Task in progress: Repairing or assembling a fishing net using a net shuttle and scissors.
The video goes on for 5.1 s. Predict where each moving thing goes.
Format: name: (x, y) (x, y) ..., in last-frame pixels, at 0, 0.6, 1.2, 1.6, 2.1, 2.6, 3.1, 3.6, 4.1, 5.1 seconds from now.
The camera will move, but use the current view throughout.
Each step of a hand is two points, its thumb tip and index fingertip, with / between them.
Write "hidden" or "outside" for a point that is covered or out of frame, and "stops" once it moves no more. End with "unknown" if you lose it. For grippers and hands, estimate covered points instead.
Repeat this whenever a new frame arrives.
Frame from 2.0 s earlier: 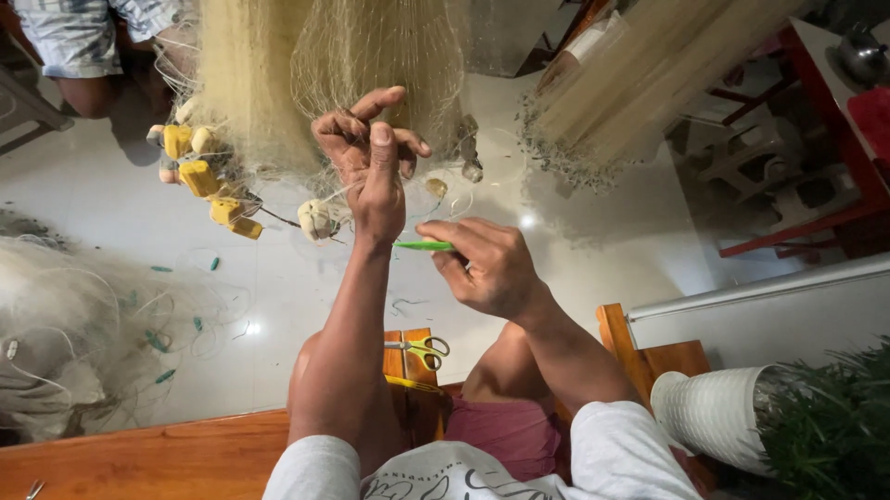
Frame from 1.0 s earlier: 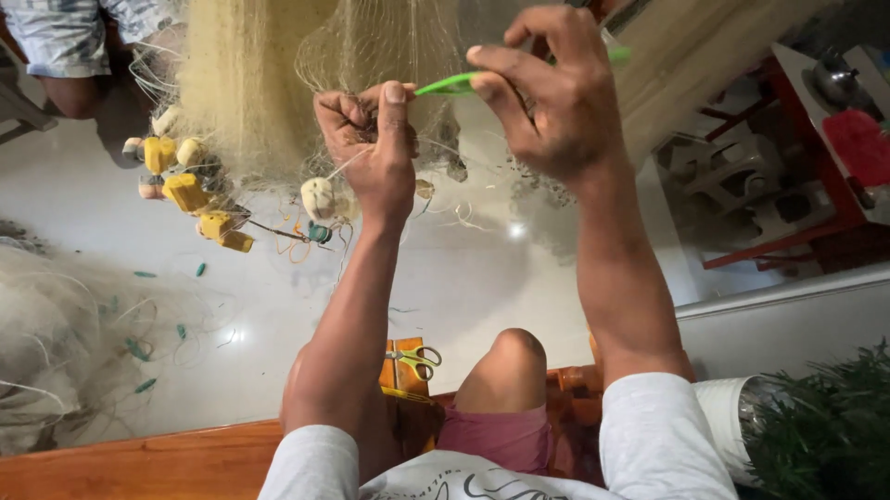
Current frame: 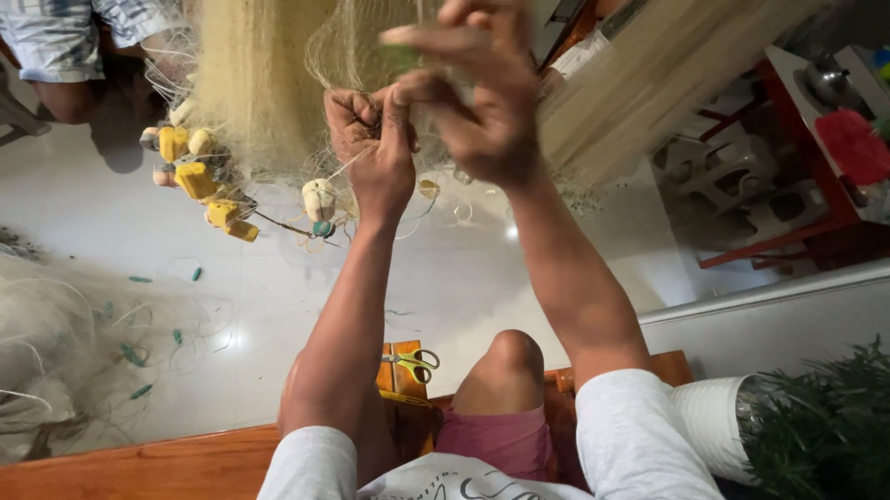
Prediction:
green net shuttle: (403, 54) (675, 114) (493, 287) (455, 272) (425, 61) (412, 74) (654, 92) (494, 236) (427, 192) (376, 169)
pale yellow fishing net with floats: (317, 97) (316, 104) (306, 105) (287, 103) (274, 97) (293, 92) (299, 104) (312, 110) (327, 110) (331, 103)
left hand: (396, 91)/(370, 119) (407, 105)/(374, 124) (405, 110)/(367, 128) (402, 120)/(365, 134) (362, 91)/(341, 120) (382, 88)/(363, 110) (389, 93)/(359, 111) (417, 104)/(370, 122) (405, 235)/(398, 157) (347, 111)/(370, 101)
right hand: (420, 77)/(410, 52) (671, 136)/(648, 99) (483, 271)/(464, 261) (459, 285)/(446, 229) (433, 38)/(456, 32) (399, 96)/(392, 34) (653, 118)/(621, 97) (479, 245)/(462, 235) (431, 221)/(420, 199) (430, 366)/(426, 348)

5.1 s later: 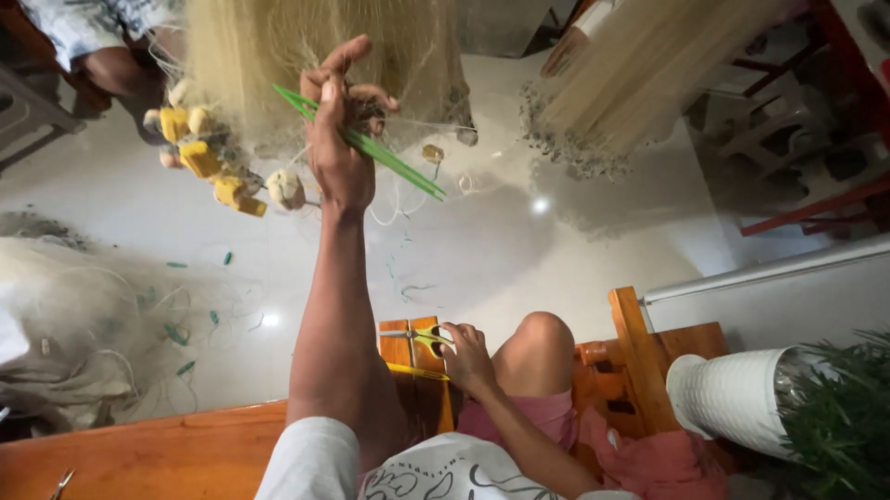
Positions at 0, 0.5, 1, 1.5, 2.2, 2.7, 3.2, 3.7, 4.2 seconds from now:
scissors with yellow-green handles: (421, 336) (421, 331) (418, 330) (542, 238) (453, 131) (447, 120) (449, 125) (449, 123) (528, 141)
pale yellow fishing net with floats: (309, 76) (365, 116) (295, 107) (277, 85) (283, 78) (293, 76) (305, 75) (303, 76) (286, 83)
left hand: (326, 83)/(350, 71) (338, 95)/(331, 82) (311, 79)/(325, 89) (301, 80)/(317, 93) (320, 86)/(334, 100) (323, 86)/(340, 103) (326, 87)/(342, 103) (331, 90)/(345, 106) (298, 86)/(319, 92)
right hand: (444, 342)/(441, 324) (450, 331)/(446, 315) (439, 343)/(429, 324) (533, 254)/(550, 237) (474, 179)/(475, 117) (471, 168)/(472, 104) (468, 172)/(476, 110) (471, 168)/(477, 106) (516, 177)/(536, 138)

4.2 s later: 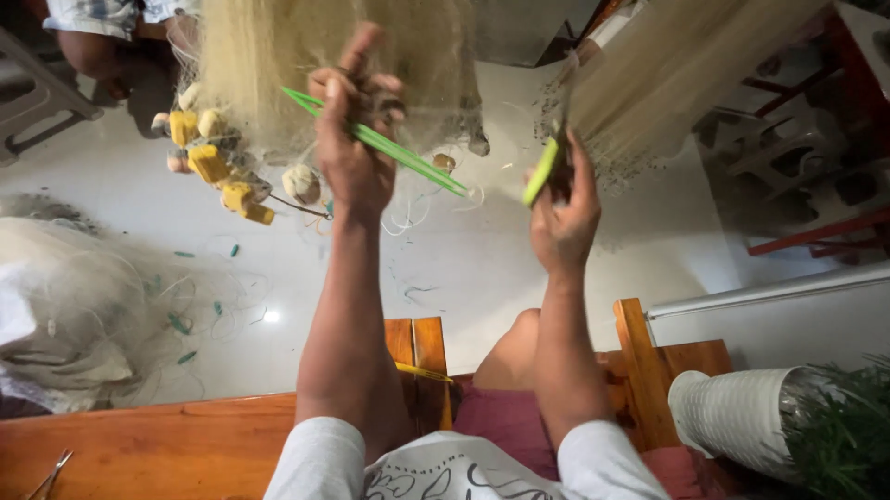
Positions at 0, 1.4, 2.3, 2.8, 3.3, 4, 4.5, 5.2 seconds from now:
green net shuttle: hidden (449, 332) (657, 264) (709, 272) (744, 268) (877, 373) (461, 398) (501, 334)
scissors with yellow-green handles: (553, 146) (450, 377) stops
pale yellow fishing net with floats: (320, 76) (410, 199) (354, 194) (364, 195) (394, 181) (411, 204) (429, 199) (357, 208)
left hand: (331, 80)/(351, 87) (455, 286)/(456, 260) (599, 328)/(618, 284) (615, 336)/(635, 294) (645, 324)/(662, 285) (632, 294)/(608, 225) (573, 194)/(562, 146) (390, 325)/(406, 271)
right hand: (537, 182)/(559, 144) (494, 335)/(490, 312) (670, 267)/(604, 228) (721, 249)/(704, 218) (755, 247)/(737, 225) (859, 367)/(814, 323) (453, 434)/(471, 359) (483, 345)/(455, 348)

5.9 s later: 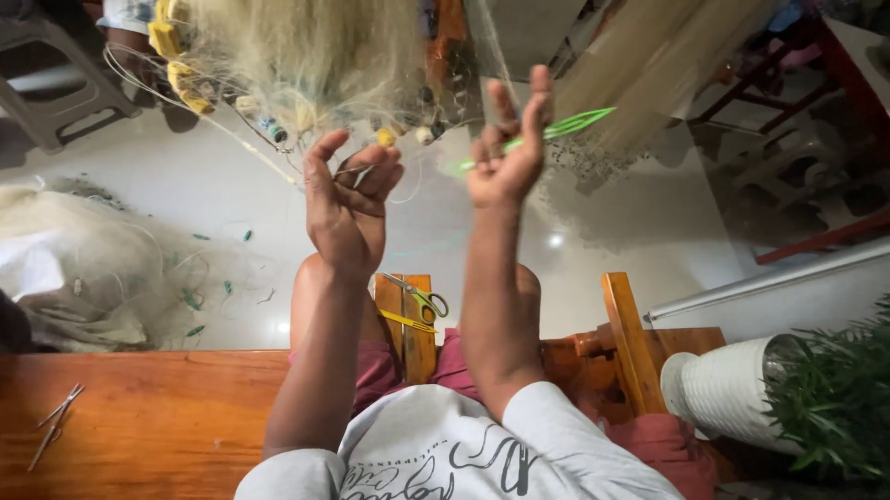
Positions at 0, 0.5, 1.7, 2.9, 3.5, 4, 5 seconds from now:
green net shuttle: (535, 137) (567, 149) (665, 113) (568, 138) (623, 126) (627, 151) (611, 158)
pale yellow fishing net with floats: (306, 62) (320, 69) (333, 62) (361, 60) (368, 68) (353, 66) (320, 103)
left hand: (310, 165)/(343, 141) (312, 172)/(337, 160) (308, 152)/(279, 151) (446, 156)/(471, 178) (414, 161)/(448, 158) (249, 156)/(264, 141) (253, 231)/(265, 223)
right hand: (541, 102)/(532, 67) (555, 120)/(553, 101) (663, 79)/(665, 74) (613, 105)/(546, 103) (614, 88)/(616, 92) (623, 116)/(627, 126) (604, 128)/(605, 137)

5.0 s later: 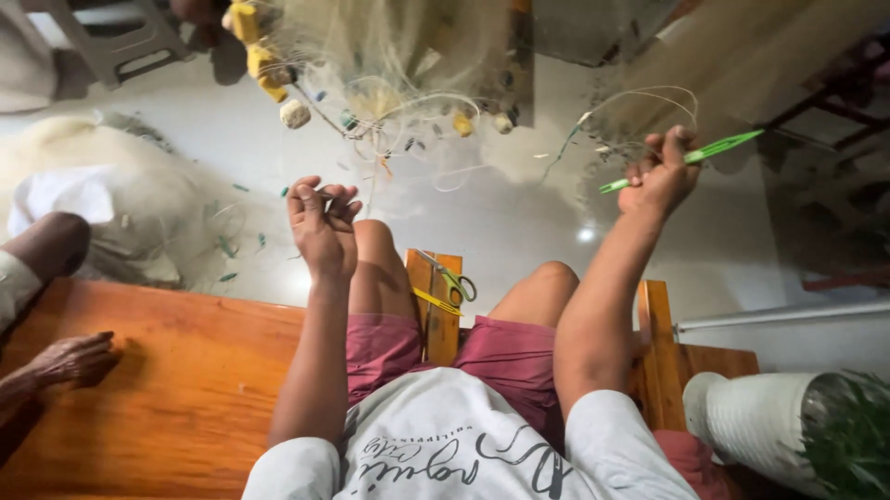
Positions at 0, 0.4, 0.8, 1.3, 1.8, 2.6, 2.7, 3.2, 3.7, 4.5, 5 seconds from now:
green net shuttle: (681, 160) (650, 167) (603, 182) (671, 164) (786, 129) (722, 138) (708, 138) (569, 160) (445, 274) (420, 293) (535, 242)
yellow net shuttle: (437, 301) (437, 301) (437, 301) (437, 301) (437, 301) (437, 301) (437, 301) (437, 301) (437, 301) (411, 288) (522, 208)
pale yellow fishing net with floats: (382, 62) (388, 69) (396, 67) (383, 51) (387, 27) (406, 30) (408, 33) (430, 33) (448, 67) (438, 84) (384, 43)
left hand: (299, 189)/(311, 181) (275, 179)/(288, 172) (285, 158)/(299, 151) (485, 199)/(530, 175) outside outside outside outside (425, 14)/(415, 4) (431, 39)/(417, 39) (437, 1)/(420, 7)
right hand: (680, 125)/(680, 135) (642, 133)/(643, 144) (586, 150)/(595, 154) (665, 128)/(669, 128) (775, 87)/(774, 101) (716, 108)/(712, 115) (697, 110)/(697, 115) (542, 150)/(543, 151) (452, 288)/(451, 276) (430, 311)/(430, 302) (523, 239)/(528, 238)

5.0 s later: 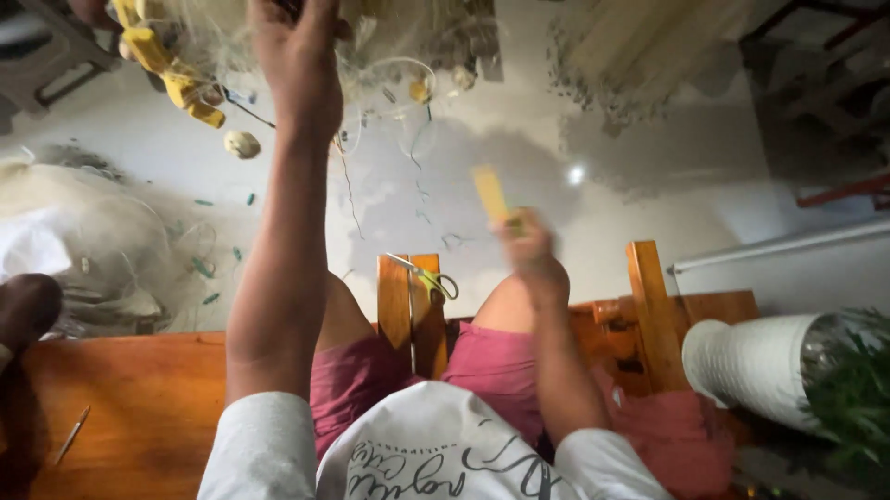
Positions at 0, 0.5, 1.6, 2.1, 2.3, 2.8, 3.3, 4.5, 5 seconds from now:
green net shuttle: (515, 224) hidden (464, 247) (431, 269) hidden hidden hidden hidden hidden
scissors with yellow-green handles: (426, 276) (426, 276) (426, 276) (426, 276) (415, 268) (447, 271) (492, 203) (570, 110) outside
pale yellow fishing net with floats: (278, 49) (279, 22) (295, 48) (261, 33) (253, 30) outside outside outside outside
left hand: outside outside outside/(213, 5) outside/(187, 6) outside outside outside outside outside
right hand: (501, 223)/(507, 220) (557, 313)/(563, 326) (467, 260)/(465, 252) (449, 283)/(433, 264) (445, 289)/(432, 265) (466, 292)/(465, 273) (495, 237)/(493, 218) (537, 142)/(560, 111) (501, 6)/outside

